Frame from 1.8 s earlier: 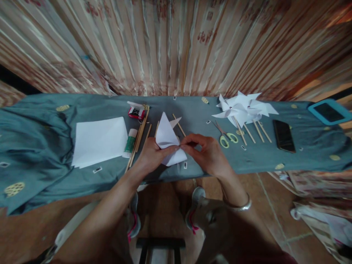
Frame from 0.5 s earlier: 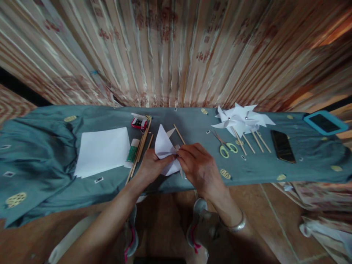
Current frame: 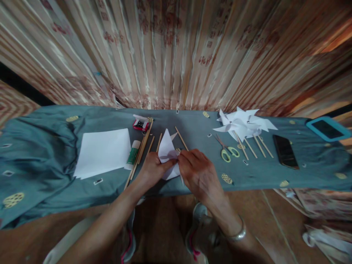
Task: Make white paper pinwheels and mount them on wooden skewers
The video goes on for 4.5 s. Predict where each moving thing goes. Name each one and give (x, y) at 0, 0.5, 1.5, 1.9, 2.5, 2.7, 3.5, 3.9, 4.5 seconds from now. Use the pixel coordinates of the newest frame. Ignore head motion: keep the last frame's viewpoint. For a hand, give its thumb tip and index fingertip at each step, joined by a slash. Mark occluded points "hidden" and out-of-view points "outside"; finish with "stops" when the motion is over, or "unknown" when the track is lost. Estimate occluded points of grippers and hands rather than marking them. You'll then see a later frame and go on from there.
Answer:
white paper pinwheel: (169, 156) (171, 157) (171, 157) (169, 156) (168, 153) (169, 154) (186, 171) (180, 163) (170, 158)
small metal thumbtack: hidden hidden hidden hidden (198, 149) (206, 151) hidden hidden (205, 150)
left hand: (176, 161)/(175, 163) (176, 161)/(173, 164) (176, 163)/(173, 167) (175, 161)/(175, 163) (173, 157)/(172, 157) (174, 156)/(172, 153) (187, 174)/(187, 165) (183, 166)/(183, 159) (180, 162)/(180, 157)
right hand: (181, 162)/(178, 163) (181, 162)/(179, 166) (180, 160)/(178, 165) (181, 160)/(178, 164) (200, 151)/(196, 152) (208, 150)/(207, 151) (189, 154)/(185, 144) (188, 155)/(183, 153) (183, 164)/(175, 158)

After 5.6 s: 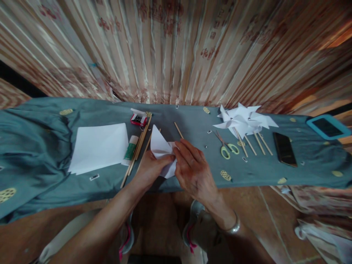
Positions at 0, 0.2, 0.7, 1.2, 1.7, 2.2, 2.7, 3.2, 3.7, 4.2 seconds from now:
white paper pinwheel: (166, 153) (166, 151) (166, 151) (167, 149) (167, 150) (166, 150) (172, 152) (179, 157) (179, 156) (181, 154)
left hand: (177, 157)/(175, 151) (178, 156)/(175, 151) (176, 154)/(173, 147) (175, 152)/(173, 146) (175, 152)/(172, 145) (174, 152)/(172, 146) (176, 154)/(172, 144) (179, 158)/(176, 154) (182, 159)/(179, 152) (185, 159)/(181, 154)
right hand: (177, 164)/(171, 149) (176, 164)/(171, 149) (176, 165)/(171, 150) (176, 170)/(172, 149) (175, 172)/(174, 148) (171, 175)/(172, 149) (190, 157)/(193, 135) (201, 150)/(191, 135) (179, 157)/(186, 136) (183, 153)/(188, 139)

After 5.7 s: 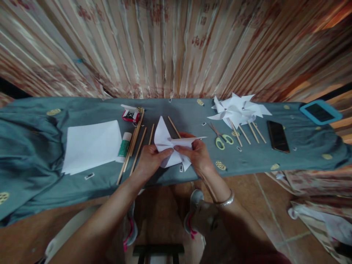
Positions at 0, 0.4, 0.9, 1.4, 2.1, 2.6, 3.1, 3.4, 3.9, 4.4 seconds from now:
white paper pinwheel: (173, 147) (173, 147) (172, 147) (174, 147) (173, 146) (165, 139) (164, 139) (165, 140) (167, 142) (164, 139)
left hand: (174, 150)/(172, 148) (175, 149)/(172, 147) (174, 149)/(171, 150) (175, 149)/(171, 149) (174, 147)/(172, 143) (167, 140)/(164, 135) (166, 140)/(163, 135) (168, 142)/(166, 138) (170, 143)/(167, 137) (165, 139)/(163, 133)
right hand: (174, 147)/(178, 135) (174, 148)/(178, 137) (173, 148)/(177, 136) (176, 146)/(180, 136) (176, 144)/(181, 134) (168, 151)/(170, 147) (167, 155)/(170, 156) (172, 148)/(175, 152) (171, 148)/(174, 151) (182, 150)/(173, 142)

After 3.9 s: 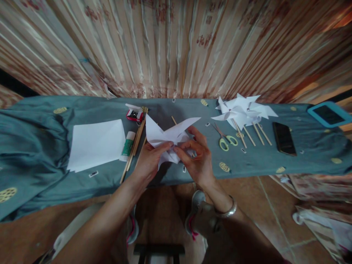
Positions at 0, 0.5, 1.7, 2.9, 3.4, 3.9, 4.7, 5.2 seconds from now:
right hand: (174, 148)/(178, 151) (186, 150)/(178, 142) (177, 145)/(180, 153) stops

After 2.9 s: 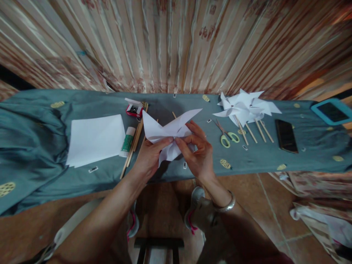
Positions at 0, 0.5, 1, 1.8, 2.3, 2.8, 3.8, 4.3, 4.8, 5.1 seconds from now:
white paper pinwheel: (172, 137) (171, 137) (172, 138) (172, 138) (173, 139) (174, 139) (176, 139) (175, 138) (157, 129) (152, 126)
left hand: (175, 138)/(172, 131) (175, 138)/(172, 132) (175, 139)/(172, 133) (176, 139)/(171, 134) (177, 140)/(173, 135) (178, 140)/(173, 134) (176, 140)/(173, 131) (175, 140)/(172, 136) (161, 132)/(156, 128) (156, 129)/(149, 124)
right hand: (178, 140)/(179, 148) (177, 141)/(179, 149) (177, 141)/(179, 148) (177, 142)/(177, 146) (178, 141)/(179, 147) (179, 141)/(179, 147) (187, 136)/(187, 139) (187, 137)/(187, 136) (216, 129)/(211, 128) (236, 129)/(233, 127)

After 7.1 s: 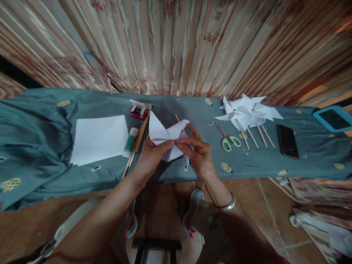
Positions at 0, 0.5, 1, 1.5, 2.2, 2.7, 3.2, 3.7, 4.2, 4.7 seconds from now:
right hand: (177, 144)/(177, 142) (178, 144)/(179, 143) (177, 145)/(179, 143) (177, 144)/(176, 143) (177, 143)/(177, 143) (176, 143)/(186, 129) (177, 144)/(190, 124) (178, 144)/(189, 127) stops

